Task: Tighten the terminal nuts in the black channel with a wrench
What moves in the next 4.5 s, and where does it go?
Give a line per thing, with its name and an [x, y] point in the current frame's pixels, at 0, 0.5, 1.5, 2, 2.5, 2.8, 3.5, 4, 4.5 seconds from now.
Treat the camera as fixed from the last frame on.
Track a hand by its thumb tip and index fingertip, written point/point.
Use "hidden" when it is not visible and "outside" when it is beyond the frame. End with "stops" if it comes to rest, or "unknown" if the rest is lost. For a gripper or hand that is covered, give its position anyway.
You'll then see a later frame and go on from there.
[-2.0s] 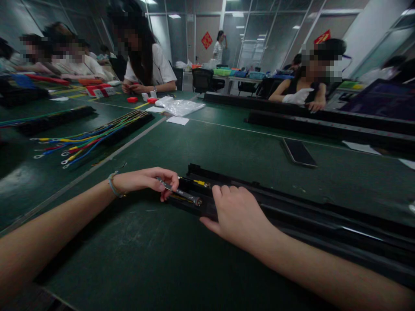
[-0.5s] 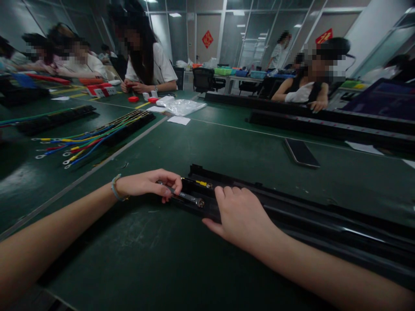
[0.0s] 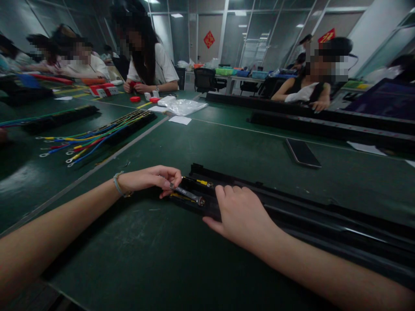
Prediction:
left hand: [175, 188]/[177, 188] [162, 184]/[172, 185] [156, 181]/[173, 182] [156, 181]/[173, 182] [157, 183]/[174, 184] [158, 184]/[175, 185] [164, 188]/[176, 189] [168, 191]/[176, 191] [173, 193]/[178, 193]

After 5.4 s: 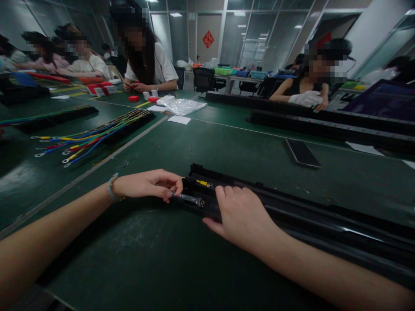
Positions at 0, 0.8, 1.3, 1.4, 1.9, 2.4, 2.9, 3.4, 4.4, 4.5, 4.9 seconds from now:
silver metal wrench: [182, 196] [183, 197] [182, 197] [183, 195] [182, 194] [183, 192] [181, 192] [179, 194] [184, 186] [181, 189] [181, 191]
left hand: [175, 198]/[177, 199] [174, 197]/[176, 200] [173, 197]/[176, 197] [173, 195]/[176, 196] [173, 195]/[173, 194] [174, 187]/[168, 188] [166, 187]/[167, 190] [162, 185]/[168, 190] [157, 181]/[177, 179] [157, 181]/[175, 183] [155, 182]/[172, 187]

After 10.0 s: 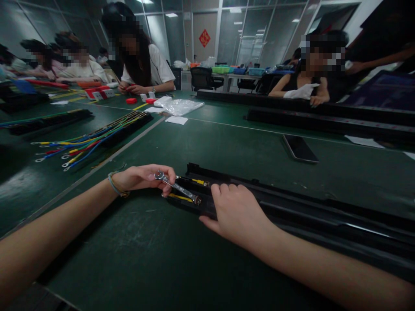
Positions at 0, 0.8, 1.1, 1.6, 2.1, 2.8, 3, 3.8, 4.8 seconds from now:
left hand: [156, 180]/[172, 183] [158, 179]/[173, 183] [161, 180]/[173, 184] [166, 179]/[174, 185] [168, 180]/[175, 185] [174, 184]/[174, 189] [174, 185]/[174, 189] [164, 185]/[174, 185] [167, 178]/[172, 183]

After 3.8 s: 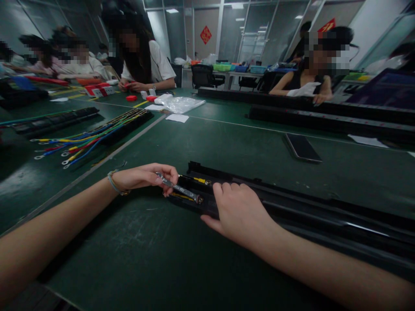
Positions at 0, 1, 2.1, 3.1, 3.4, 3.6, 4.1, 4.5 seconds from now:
left hand: [165, 183]/[176, 184] [168, 176]/[173, 182] [157, 177]/[173, 179] [162, 176]/[176, 179] [167, 181]/[177, 183] [168, 182]/[176, 184] [172, 183]/[177, 186] [173, 184]/[176, 187]

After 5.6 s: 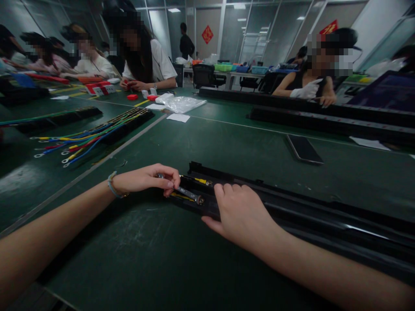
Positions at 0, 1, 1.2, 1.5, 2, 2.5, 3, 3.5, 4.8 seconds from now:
left hand: [176, 186]/[175, 192] [176, 188]/[176, 194] [176, 185]/[175, 190] [174, 185]/[173, 188] [175, 175]/[174, 177] [163, 179]/[167, 186] [171, 168]/[175, 179] [166, 179]/[162, 186] [164, 170]/[170, 177]

